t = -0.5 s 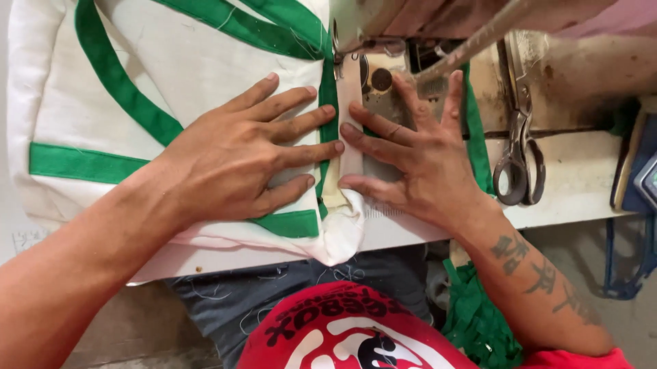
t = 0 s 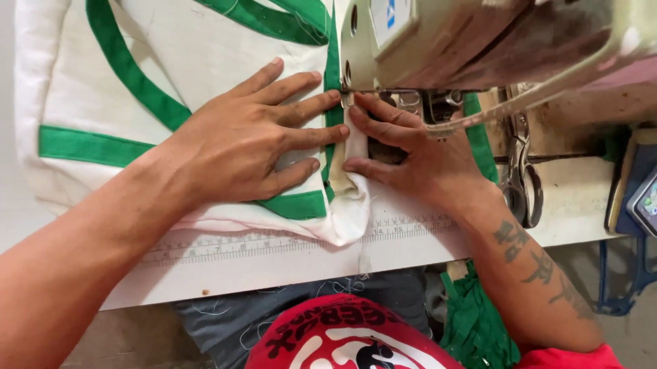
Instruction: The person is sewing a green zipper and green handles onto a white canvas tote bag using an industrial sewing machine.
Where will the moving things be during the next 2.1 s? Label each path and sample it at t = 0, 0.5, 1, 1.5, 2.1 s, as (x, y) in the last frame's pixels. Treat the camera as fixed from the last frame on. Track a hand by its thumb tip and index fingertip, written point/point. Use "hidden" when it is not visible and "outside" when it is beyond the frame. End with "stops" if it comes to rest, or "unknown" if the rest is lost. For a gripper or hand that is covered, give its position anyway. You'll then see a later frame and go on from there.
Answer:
white canvas tote bag with green handles: (190, 103) (195, 51) (193, 137) (222, 164) (174, 141)
left hand: (315, 167)/(348, 132) (278, 242)/(315, 172) (334, 246)/(322, 251) (384, 305)/(348, 199) (336, 209)/(336, 184)
right hand: (352, 167)/(349, 114) (351, 150)/(351, 87) (369, 177)/(350, 153) (359, 335)/(344, 290) (352, 364)/(340, 278)

